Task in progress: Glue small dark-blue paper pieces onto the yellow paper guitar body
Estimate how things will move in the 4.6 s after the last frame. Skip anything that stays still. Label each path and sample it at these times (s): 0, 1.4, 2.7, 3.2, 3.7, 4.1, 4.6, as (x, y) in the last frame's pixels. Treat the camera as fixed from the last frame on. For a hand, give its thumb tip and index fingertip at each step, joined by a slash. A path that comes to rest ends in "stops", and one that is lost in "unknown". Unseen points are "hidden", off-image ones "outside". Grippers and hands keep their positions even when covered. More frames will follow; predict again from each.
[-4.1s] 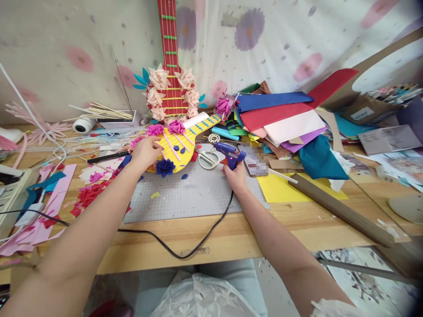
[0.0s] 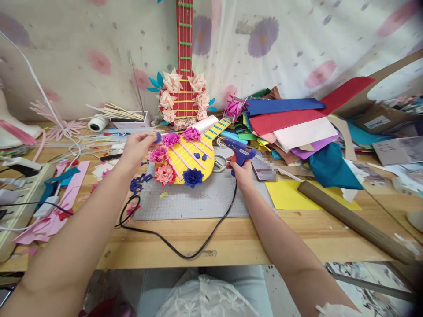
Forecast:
blue hot glue gun: (240, 151) (237, 152) (209, 141) (217, 144) (216, 156) stops
small dark-blue paper piece: (158, 137) (186, 152) (194, 158) (186, 160) stops
left hand: (156, 136)/(156, 137) (185, 156)/(188, 147) (193, 157)/(189, 155) (187, 159)/(183, 159) (185, 163)/(183, 163) stops
right hand: (230, 160)/(235, 155) (228, 161)/(233, 156) (195, 155)/(202, 147) (206, 153)/(209, 157) (208, 163)/(215, 168) stops

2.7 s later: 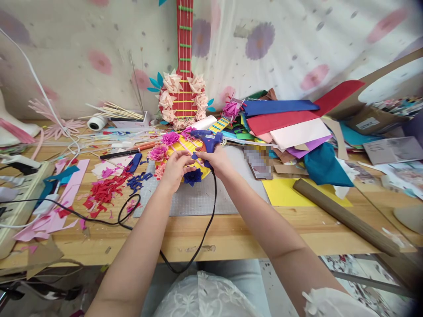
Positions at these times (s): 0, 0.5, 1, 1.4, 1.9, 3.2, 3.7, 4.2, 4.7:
blue hot glue gun: (208, 140) (216, 143) (215, 154) (215, 155) (215, 153) (240, 152) (237, 154) stops
small dark-blue paper piece: (194, 157) (185, 158) (185, 161) (185, 161) (186, 161) (173, 151) (177, 156) (176, 156) (180, 159)
left hand: (193, 155)/(189, 153) (187, 158)/(183, 158) (185, 161)/(182, 161) (186, 161)/(183, 161) (187, 161)/(183, 162) (174, 152)/(170, 152) (179, 157)/(175, 155) (175, 156)/(166, 147) (179, 157)/(176, 148)
right hand: (195, 153)/(201, 146) (205, 151)/(209, 155) (207, 162)/(214, 167) (207, 163)/(211, 164) (206, 161)/(214, 165) (232, 155)/(236, 158) (232, 161)/(240, 160) (193, 174)/(196, 161) (190, 182)/(188, 175)

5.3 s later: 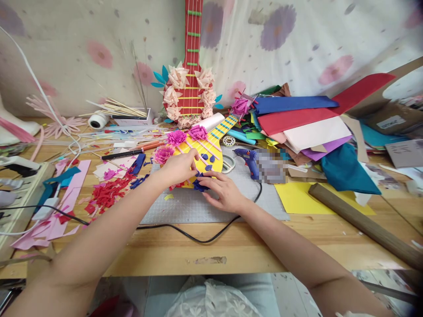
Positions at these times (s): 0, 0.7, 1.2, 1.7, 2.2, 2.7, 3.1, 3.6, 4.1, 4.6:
small dark-blue paper piece: (209, 167) (209, 167) (209, 167) (209, 167) (209, 167) (209, 167) (209, 167) (208, 159) (205, 153) (207, 160)
left hand: (195, 171)/(198, 160) (200, 164)/(199, 163) (202, 161)/(199, 164) (200, 164)/(195, 166) (200, 164)/(195, 167) (195, 157)/(192, 159) (182, 145)/(180, 140) (199, 158)/(195, 151) (206, 153)/(204, 156) (210, 166)/(206, 161)
right hand: (205, 194)/(198, 186) (205, 194)/(198, 185) (205, 194)/(197, 186) (205, 194)/(197, 187) (205, 195)/(197, 188) (208, 193)/(200, 186) (220, 163)/(219, 160) (210, 158)/(214, 150) (209, 154)/(216, 150) (207, 157)/(215, 151)

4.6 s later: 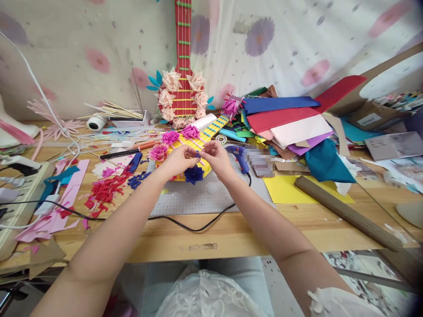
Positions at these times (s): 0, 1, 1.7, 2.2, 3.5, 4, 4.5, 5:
blue hot glue gun: (238, 153) (238, 153) (216, 156) (214, 156) (215, 157) (242, 151) (240, 154) (240, 154)
small dark-blue paper piece: (198, 155) (184, 158) (185, 164) (185, 165) (184, 164) (174, 162) (176, 168) (171, 171)
left hand: (202, 161)/(198, 156) (184, 157)/(180, 154) (184, 165)/(177, 159) (184, 164)/(177, 159) (183, 163)/(175, 158) (176, 163)/(168, 159) (176, 168)/(165, 164) (170, 168)/(161, 165)
right hand: (198, 152)/(205, 147) (232, 158)/(238, 158) (209, 166)/(217, 169) (206, 166)/(215, 169) (208, 166)/(217, 170) (236, 154)/(239, 157) (232, 165)/(242, 164) (185, 176)/(182, 160)

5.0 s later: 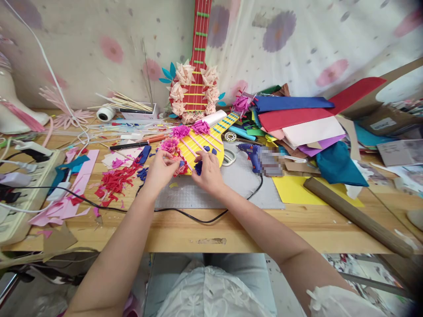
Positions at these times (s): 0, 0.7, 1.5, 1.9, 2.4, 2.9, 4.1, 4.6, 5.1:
left hand: (181, 162)/(172, 158) (191, 170)/(189, 161) (194, 169)/(193, 160) (197, 167)/(191, 161) (197, 167)/(189, 161) (187, 160)/(181, 153) (204, 156)/(200, 156) (206, 163)/(202, 163) (198, 149)/(194, 150)
right hand: (195, 170)/(193, 154) (202, 166)/(206, 150) (202, 166)/(205, 150) (202, 166)/(206, 151) (202, 166)/(205, 151) (213, 155)/(215, 147) (226, 157)/(228, 156) (243, 167)/(242, 166) (225, 160)/(225, 154)

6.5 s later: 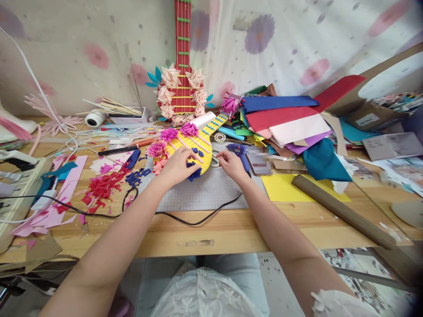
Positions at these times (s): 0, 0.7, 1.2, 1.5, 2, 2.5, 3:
left hand: (199, 166)/(196, 161) (190, 152)/(189, 154) (179, 146)/(178, 148) (179, 148)/(178, 150) (179, 147)/(177, 149) (182, 155)/(180, 155) (190, 170)/(186, 172)
right hand: (220, 160)/(216, 158) (248, 156)/(263, 149) (244, 155)/(261, 149) (243, 155)/(261, 150) (244, 155)/(261, 149) (248, 156)/(260, 153) (218, 164)/(218, 160)

